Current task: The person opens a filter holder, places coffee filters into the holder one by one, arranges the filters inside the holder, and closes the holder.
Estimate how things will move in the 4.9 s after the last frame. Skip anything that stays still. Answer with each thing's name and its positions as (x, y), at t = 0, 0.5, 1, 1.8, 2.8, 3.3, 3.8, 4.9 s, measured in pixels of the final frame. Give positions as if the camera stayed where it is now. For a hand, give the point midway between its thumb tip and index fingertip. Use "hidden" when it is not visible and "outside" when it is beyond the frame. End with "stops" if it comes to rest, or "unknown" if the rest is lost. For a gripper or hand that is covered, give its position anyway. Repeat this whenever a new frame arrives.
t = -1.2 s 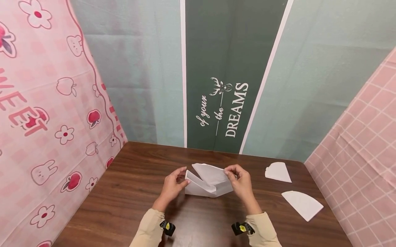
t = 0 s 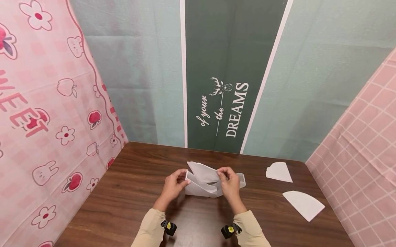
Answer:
white paper coffee filter: (205, 173) (200, 175) (199, 178) (198, 181) (196, 183) (197, 183) (197, 183) hidden
right hand: (223, 173) (217, 175) (214, 179) (211, 186) (211, 189) stops

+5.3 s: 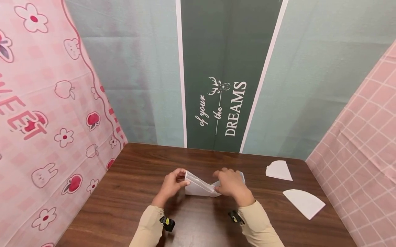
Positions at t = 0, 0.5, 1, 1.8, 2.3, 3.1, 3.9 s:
right hand: (218, 185) (228, 183) (238, 181) (251, 183) (259, 182) (273, 184) (286, 190)

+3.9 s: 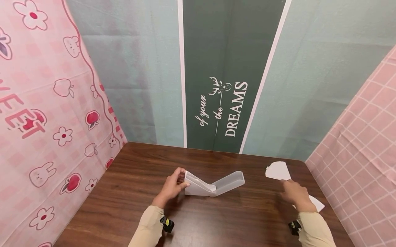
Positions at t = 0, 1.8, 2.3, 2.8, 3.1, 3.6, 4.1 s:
white paper coffee filter: (314, 204) hidden hidden (295, 206) (293, 204) (290, 203) (288, 198)

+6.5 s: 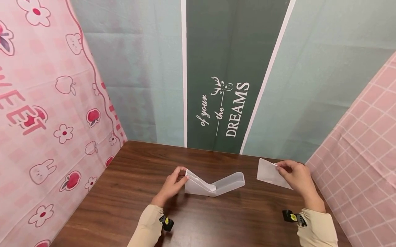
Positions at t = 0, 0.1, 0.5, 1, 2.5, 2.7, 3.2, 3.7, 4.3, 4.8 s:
white paper coffee filter: (272, 174) (269, 173) (263, 170) (252, 165) (219, 165) (216, 166) (209, 173) (203, 179) (198, 181) (196, 182)
right hand: (283, 169) (282, 168) (276, 166) (265, 162) (232, 160) (228, 162) (220, 169) (213, 176) (208, 178) (205, 181)

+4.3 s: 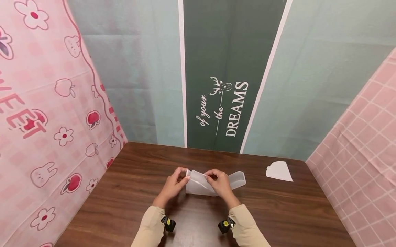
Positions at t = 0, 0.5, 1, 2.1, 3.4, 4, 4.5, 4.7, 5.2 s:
right hand: (209, 178) (205, 181) (204, 183) (206, 184) (221, 180) (235, 176) (243, 175) (247, 173) (253, 174)

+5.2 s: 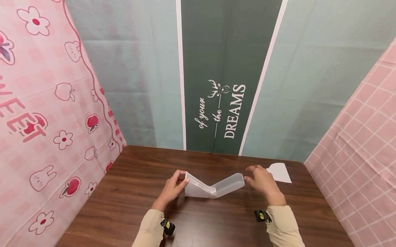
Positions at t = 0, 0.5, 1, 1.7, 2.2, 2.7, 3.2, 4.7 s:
right hand: (251, 176) (257, 179) (263, 180) (268, 179) (270, 181) (272, 179) (273, 182) (274, 182)

